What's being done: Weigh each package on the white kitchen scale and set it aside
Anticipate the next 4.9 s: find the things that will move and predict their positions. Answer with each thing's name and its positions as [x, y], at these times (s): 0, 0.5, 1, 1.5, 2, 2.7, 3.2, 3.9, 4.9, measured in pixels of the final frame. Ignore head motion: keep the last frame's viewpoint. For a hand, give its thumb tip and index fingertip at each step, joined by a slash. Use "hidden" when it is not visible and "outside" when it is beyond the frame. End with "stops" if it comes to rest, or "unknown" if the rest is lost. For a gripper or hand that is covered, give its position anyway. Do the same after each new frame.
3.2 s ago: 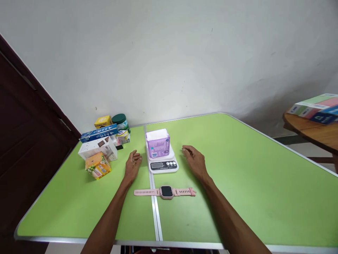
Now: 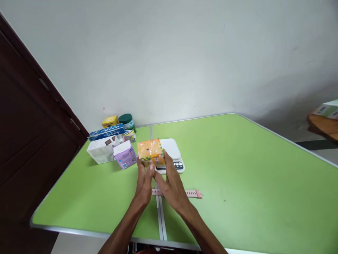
purple tissue pack: [125, 155] [125, 155] [125, 155] [125, 155] [125, 155] [125, 155] [125, 155] [125, 155] [134, 148]
orange tissue pack: [151, 152] [165, 145] [164, 147] [164, 147] [167, 145] [198, 127] [197, 118] stops
left hand: [149, 163]/[145, 151] [164, 148]/[162, 141] unknown
right hand: [153, 168]/[162, 147] [167, 152]/[170, 140] [191, 153]/[193, 146] [189, 153]/[190, 145] [177, 154]/[177, 143] [197, 136]/[208, 126] [193, 129]/[206, 119] [196, 133]/[204, 129] [141, 158]/[146, 142]

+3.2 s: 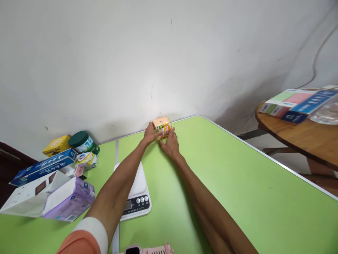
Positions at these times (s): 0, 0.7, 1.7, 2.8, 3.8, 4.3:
purple tissue pack: [70, 200] [70, 200] [77, 193] [131, 169] [144, 166] [198, 149]
left hand: [164, 133]/[156, 127] [138, 180]/[129, 157] [76, 227]/[75, 199] [89, 193]/[89, 180] [140, 214]/[127, 171] [221, 176]/[185, 144]
right hand: [160, 140]/[171, 127] [162, 147]/[170, 141] [87, 208]/[94, 180] [159, 171]/[165, 161] [134, 182]/[161, 158] [189, 157]/[209, 143]

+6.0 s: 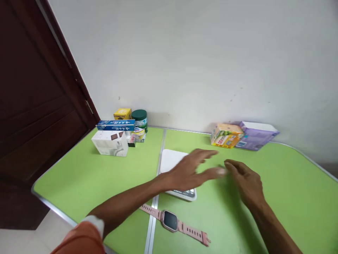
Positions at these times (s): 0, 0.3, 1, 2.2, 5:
large white box: [111, 143] [111, 143] [120, 139] [255, 146] [255, 146]
left hand: [229, 170]/[226, 151] [101, 143]/[88, 140] [108, 152]/[112, 147] [145, 158]/[146, 150] [230, 187]/[228, 179]
right hand: [226, 161]/[224, 162] [135, 155]/[137, 146] [121, 152]/[139, 136] [217, 174]/[212, 167] [229, 174]/[234, 170]

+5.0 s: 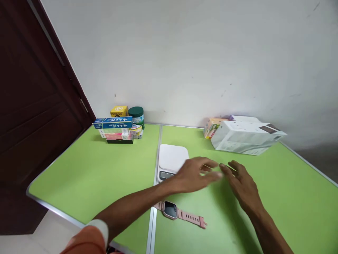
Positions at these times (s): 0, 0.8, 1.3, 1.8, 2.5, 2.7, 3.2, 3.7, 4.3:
blue toothpaste box: [113, 123] [115, 123] [116, 122] [118, 121] [177, 156] [177, 157] [177, 157] [181, 158] [253, 172]
left hand: [224, 173]/[222, 167] [100, 128]/[98, 125] unknown
right hand: [221, 163]/[225, 160] [121, 125]/[129, 117] unknown

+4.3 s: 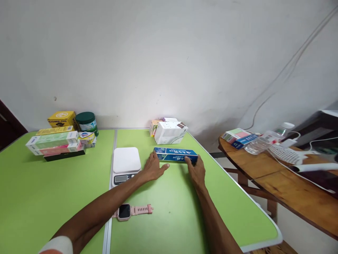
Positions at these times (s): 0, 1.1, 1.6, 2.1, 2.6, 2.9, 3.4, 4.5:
blue toothpaste box: [176, 155] [172, 146] stops
light green and white box: [52, 140] [52, 140] [53, 143] [57, 146] [75, 139] [119, 154] [126, 160] [165, 149]
left hand: [168, 164]/[156, 150] [89, 156]/[71, 145] [32, 148]/[32, 146] [37, 151]/[42, 149] [56, 154]/[53, 140] [105, 176]/[100, 156] [106, 174]/[100, 157] [156, 167]/[145, 144]
right hand: [187, 155]/[194, 153] [159, 146]/[162, 144] [64, 141]/[73, 139] [68, 145]/[77, 139] [90, 143]/[100, 135] [134, 158]/[140, 150] [156, 160]/[153, 160] [184, 155]/[180, 149]

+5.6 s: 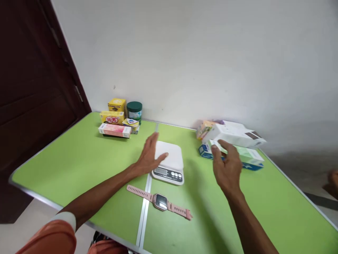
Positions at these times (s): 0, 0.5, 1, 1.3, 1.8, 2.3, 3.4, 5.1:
pink and white box: [115, 130] [115, 130] [125, 127] [168, 144] [170, 150] [170, 150] [247, 142] [246, 144]
black and white RiO box: [116, 135] [116, 135] [116, 135] [116, 135] [116, 135] [116, 135] [116, 135] [123, 129]
left hand: [166, 153]/[158, 133] [104, 132]/[97, 129] [111, 137]/[107, 128] [147, 156]/[144, 141] [143, 150]/[141, 142] [145, 152]/[143, 141] [236, 150]/[224, 131] [109, 134]/[108, 127]
right hand: [213, 145]/[214, 139] [120, 134]/[129, 128] [134, 133]/[144, 124] [185, 153]/[187, 143] unknown

